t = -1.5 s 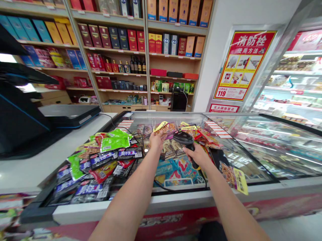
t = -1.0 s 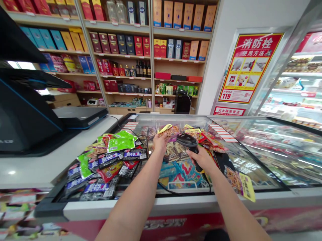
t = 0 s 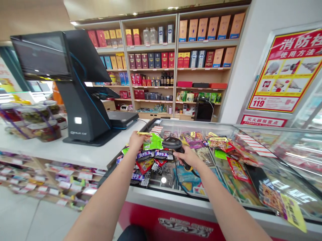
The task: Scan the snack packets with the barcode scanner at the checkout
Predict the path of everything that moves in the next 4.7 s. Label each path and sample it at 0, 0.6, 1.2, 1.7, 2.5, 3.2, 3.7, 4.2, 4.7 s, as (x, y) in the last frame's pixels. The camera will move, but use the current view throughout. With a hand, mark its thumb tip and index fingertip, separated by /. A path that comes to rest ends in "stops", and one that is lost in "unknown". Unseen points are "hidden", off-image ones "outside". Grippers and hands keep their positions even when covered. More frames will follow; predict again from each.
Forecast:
black handheld barcode scanner: (175, 147) (202, 142) (246, 148) (246, 149) (227, 149) (217, 152) (220, 148) (234, 151) (233, 153)
yellow-topped snack packet: (218, 143) (218, 143) (218, 143) (203, 135) (201, 135) (203, 143) (213, 140) (207, 134) (206, 133)
left hand: (144, 138)/(140, 133) (169, 134)/(168, 130) (226, 142)/(217, 139) (205, 136)/(203, 135) (198, 137)/(197, 136) (201, 142)/(206, 141) (207, 140)/(207, 140) (206, 137)/(201, 136) (205, 136)/(199, 136)
right hand: (171, 154)/(177, 153) (198, 149)/(201, 150) (239, 150)/(240, 154) (238, 150)/(240, 156) (223, 155)/(225, 158) (215, 157)/(218, 158) (216, 153)/(219, 155) (228, 155)/(232, 157) (228, 158)/(232, 160)

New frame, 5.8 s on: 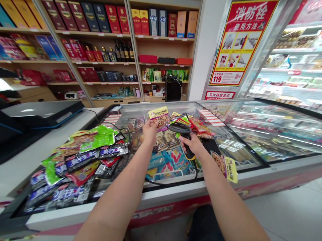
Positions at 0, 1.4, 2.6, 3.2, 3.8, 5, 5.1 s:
black handheld barcode scanner: (182, 133) (137, 132) (203, 126) (203, 126) (174, 127) (174, 133) (174, 133)
yellow-topped snack packet: (159, 118) (81, 133) (77, 138) stops
red snack packet: (180, 121) (180, 121) (180, 121) (183, 123) (148, 122) stops
left hand: (160, 120)/(155, 121) (85, 135)/(82, 134) (179, 123)/(169, 122) (178, 125)/(175, 119) (146, 118)/(145, 122) (147, 121)/(147, 124) (148, 121)/(147, 123)
right hand: (177, 137)/(183, 142) (130, 140)/(138, 139) (197, 127)/(197, 131) (197, 127)/(197, 130) (171, 134)/(174, 134) (170, 140)/(176, 142) (170, 140)/(177, 142)

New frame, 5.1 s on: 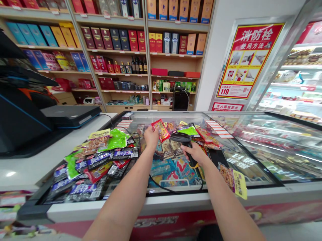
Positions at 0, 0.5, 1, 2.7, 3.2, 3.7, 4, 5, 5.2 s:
black handheld barcode scanner: (183, 141) (183, 141) (166, 137) (216, 141) (216, 140) (186, 137) stops
red snack packet: (160, 131) (160, 131) (123, 128) (100, 145) stops
red snack packet: (201, 153) (201, 153) (201, 153) (201, 153) (193, 143) (174, 131) (164, 125) stops
left hand: (157, 128)/(157, 130) (158, 128)/(157, 132) (124, 125)/(124, 126) (199, 149)/(192, 151) (187, 142)/(185, 140) unknown
right hand: (179, 148)/(184, 150) (179, 147)/(184, 150) (161, 143)/(166, 144) (210, 142)/(211, 144) (211, 140)/(211, 143) (181, 142)/(184, 144) (182, 144)/(187, 147) (181, 146)/(187, 149) (181, 145)/(187, 150)

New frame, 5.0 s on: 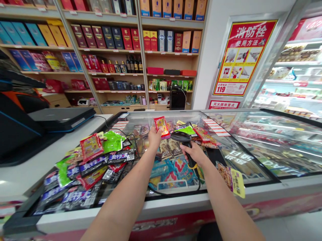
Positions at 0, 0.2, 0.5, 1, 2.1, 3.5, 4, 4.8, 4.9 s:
black handheld barcode scanner: (183, 140) (184, 140) (183, 140) (183, 140) (138, 141) (229, 152) (249, 160) (226, 138) (216, 137)
red snack packet: (162, 127) (162, 127) (161, 127) (160, 126) (106, 136) (127, 151) stops
yellow-topped snack packet: (231, 179) (231, 179) (231, 179) (231, 179) (231, 179) (231, 179) (200, 159) (160, 132) (159, 133)
left hand: (160, 130)/(160, 128) (160, 130)/(160, 128) (160, 130)/(160, 129) (159, 130)/(159, 130) (103, 138)/(103, 139) unknown
right hand: (178, 146)/(184, 149) (178, 146)/(184, 150) (178, 146)/(183, 150) (178, 147)/(184, 151) (132, 149)/(141, 146) (221, 152)/(219, 154) (241, 161)/(235, 159) (217, 142)/(218, 150) (208, 143)/(209, 150)

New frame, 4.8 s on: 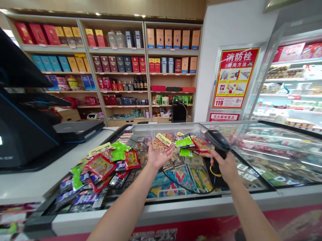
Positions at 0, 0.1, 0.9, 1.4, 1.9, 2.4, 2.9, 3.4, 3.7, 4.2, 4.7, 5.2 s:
black handheld barcode scanner: (218, 146) (209, 146) (193, 149) (195, 149) (189, 148) (183, 150) (183, 150) (183, 150) (170, 147) (141, 151) (133, 152) (193, 142)
yellow-topped snack packet: (162, 143) (161, 143) (164, 141) (171, 156) (164, 140) (160, 140) (161, 140) (162, 140) (147, 138) (113, 144) stops
left hand: (151, 140)/(168, 141) (149, 139)/(167, 141) (167, 146)/(162, 143) (176, 160)/(169, 159) (166, 142)/(162, 142) (163, 142)/(161, 142) (164, 142)/(163, 143) (163, 143)/(161, 144) (147, 141)/(145, 140) (113, 145)/(109, 144) (116, 144)/(118, 141) (175, 142)/(174, 142)
right hand: (210, 149)/(212, 157) (202, 150)/(205, 158) (186, 156)/(192, 162) (189, 155)/(194, 160) (185, 154)/(190, 157) (179, 155)/(184, 157) (179, 155)/(185, 159) (178, 155)/(183, 158) (166, 153)/(172, 155) (137, 159)/(145, 157) (128, 162)/(136, 158) (187, 146)/(191, 150)

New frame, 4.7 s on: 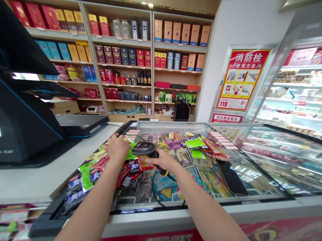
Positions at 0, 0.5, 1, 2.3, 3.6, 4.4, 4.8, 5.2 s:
black handheld barcode scanner: (148, 151) (209, 143) (217, 145) (195, 155) (197, 153) (143, 155) (140, 155) (186, 144)
bright green snack packet: (195, 143) (195, 143) (201, 140) (182, 141) (180, 140) (124, 144) (122, 147) (123, 148)
left hand: (126, 141)/(127, 138) (186, 142)/(184, 141) (191, 148)/(188, 142) (176, 143)/(172, 141) (175, 142)/(172, 141) (121, 145)/(117, 143) (119, 146)/(116, 139) (166, 143)/(165, 139)
right hand: (144, 161)/(149, 158) (204, 147)/(206, 151) (212, 147)/(212, 151) (193, 164)/(197, 163) (195, 159)/(197, 160) (139, 166)/(145, 163) (137, 163)/(143, 161) (182, 151)/(185, 151)

